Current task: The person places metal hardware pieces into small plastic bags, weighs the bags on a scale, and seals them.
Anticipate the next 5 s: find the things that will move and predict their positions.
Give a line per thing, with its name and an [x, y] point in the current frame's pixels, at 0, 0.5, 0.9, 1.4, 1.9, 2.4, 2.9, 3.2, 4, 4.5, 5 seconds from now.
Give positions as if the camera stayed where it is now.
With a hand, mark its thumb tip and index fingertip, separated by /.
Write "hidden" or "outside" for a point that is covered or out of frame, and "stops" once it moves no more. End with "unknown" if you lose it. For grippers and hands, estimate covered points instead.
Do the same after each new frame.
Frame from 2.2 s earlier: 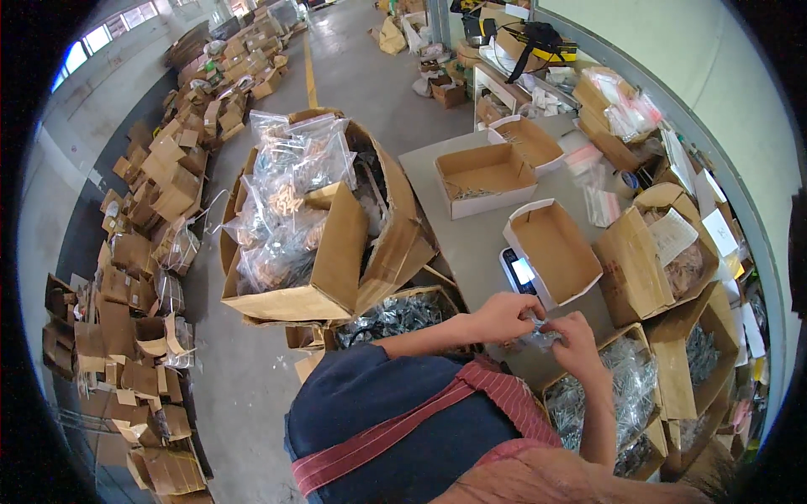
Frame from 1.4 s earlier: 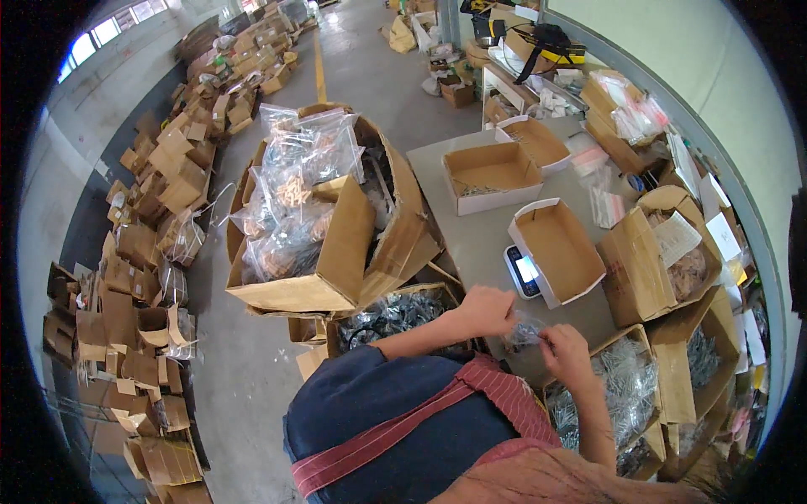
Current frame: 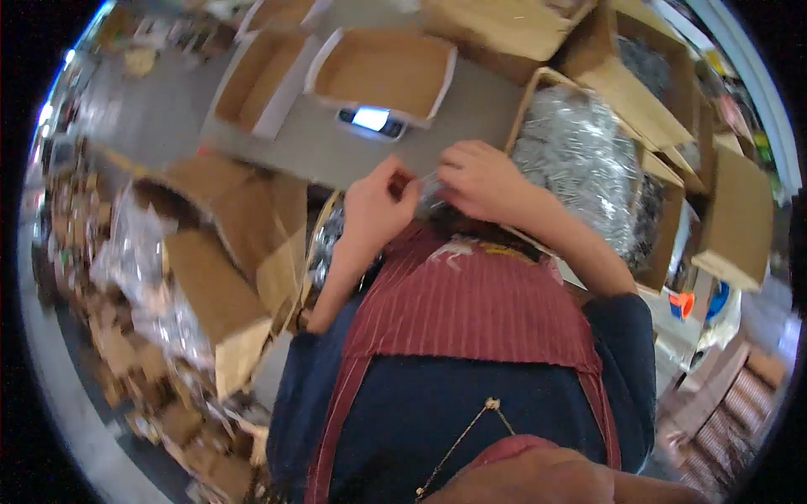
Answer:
clear zip bag filled with hardware: [430, 195] [427, 194] [424, 193] [420, 191] [400, 179] [126, 314] hidden hidden hidden hidden hidden
empty clear zip bag: hidden hidden hidden hidden hidden hidden outside outside outside [566, 218] [653, 281]
left hand: [413, 184]/[407, 179] [393, 164]/[391, 160] [394, 167]/[392, 160] [404, 176]/[400, 172] [355, 177]/[352, 172] [100, 365]/[100, 360] [346, 17]/[343, 9] [426, 7]/[409, 5] [480, 6]/[481, 0] [553, 178]/[562, 129] [630, 275]/[628, 260]
right hand: [449, 193]/[453, 182] [411, 170]/[417, 166] [403, 179]/[404, 160] [442, 188]/[447, 176] [468, 172]/[467, 163] [499, 91]/[495, 85] [493, 127]/[490, 121] [493, 139]/[493, 135] [514, 64]/[540, 12] [573, 196]/[576, 177] [616, 290]/[617, 282]

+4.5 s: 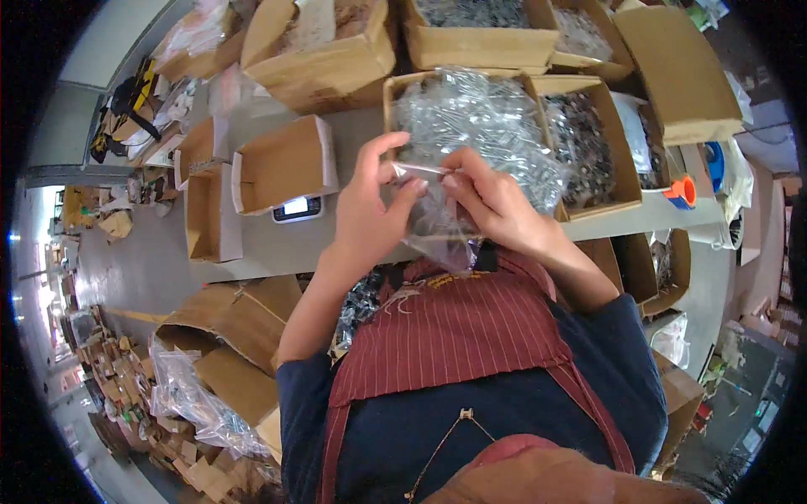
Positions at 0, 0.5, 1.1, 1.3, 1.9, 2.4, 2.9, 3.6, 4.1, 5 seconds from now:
empty clear zip bag: [438, 217] [573, 218] [620, 258] [586, 227] [367, 213] [307, 263] [343, 214] [395, 265] [405, 286] [388, 272]
packet of wooden dowels: hidden hidden hidden hidden hidden hidden [326, 79] [280, 197] stops
left hand: [421, 185]/[402, 139] [557, 222]/[545, 208] [576, 254]/[574, 259] [533, 254]/[532, 255] [375, 233]/[363, 227] [305, 280]/[302, 277] [335, 237]/[337, 225] [361, 274]/[374, 267] [381, 253]/[386, 231] [349, 246]/[336, 234]
right hand: [455, 185]/[449, 166] [558, 243]/[557, 233] [593, 256]/[594, 259] [577, 224]/[588, 221] [397, 211]/[378, 190] [355, 2]/outside [302, 53]/[302, 49] [476, 45]/[481, 38] [481, 33]/[487, 32] [487, 22]/[480, 13]

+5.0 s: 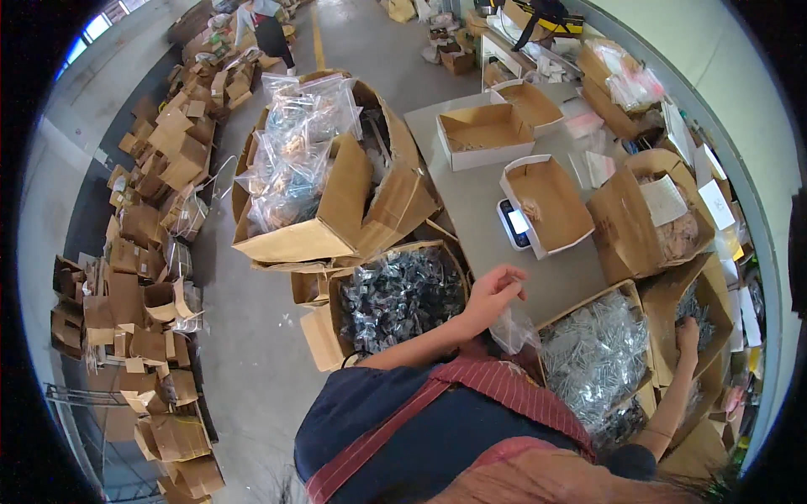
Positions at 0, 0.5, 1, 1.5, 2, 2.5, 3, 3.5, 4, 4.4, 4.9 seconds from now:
empty clear zip bag: [513, 328] [552, 352] [530, 212] [550, 269] [555, 296] [555, 317] [582, 394] [584, 373] [530, 263] [536, 279] [538, 276]
packet of blue-grey screws: hidden [594, 313] [546, 190] [557, 214] stops
clear packet of white caps: hidden hidden hidden hidden hidden [683, 396] [649, 380] [628, 355] hidden hidden hidden
left hand: [518, 287]/[522, 272] [592, 313]/[595, 311] [537, 195]/[544, 194] [573, 245]/[580, 249] [583, 275]/[586, 273] [581, 288]/[585, 281] [625, 375]/[624, 372] [617, 340]/[620, 337] [544, 256]/[548, 247] [562, 261]/[568, 259] [550, 273]/[559, 270]
right hand: [677, 329]/[682, 321] [622, 321]/[625, 307] [685, 416]/[686, 411] [673, 377]/[675, 386] [686, 386]/[683, 387] [693, 395]/[694, 394] [661, 395]/[660, 386] [643, 388]/[644, 377] [624, 451]/[632, 452] [614, 458]/[621, 455] [599, 503]/outside

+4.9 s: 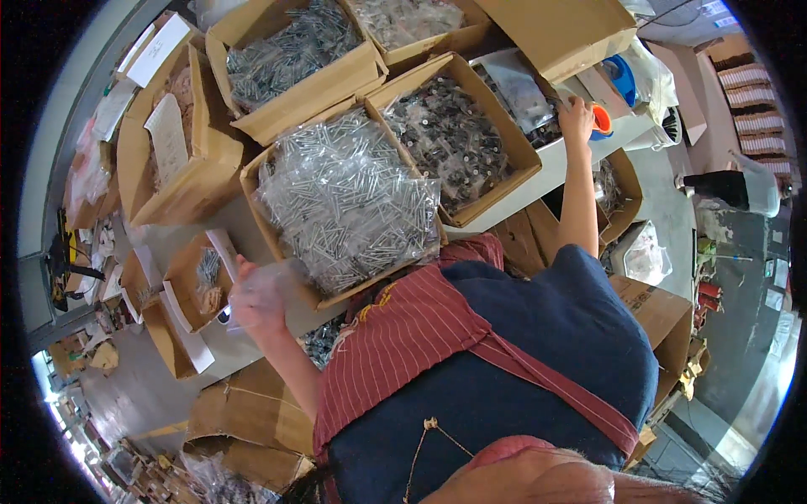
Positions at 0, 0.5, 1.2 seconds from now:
empty clear zip bag: [267, 290] [277, 289] [293, 303]
small packet of dark hardware: [562, 100] [547, 100] [434, 145]
right hand: [564, 101]/[571, 98] [567, 95]/[566, 95] [446, 141]/[445, 135]

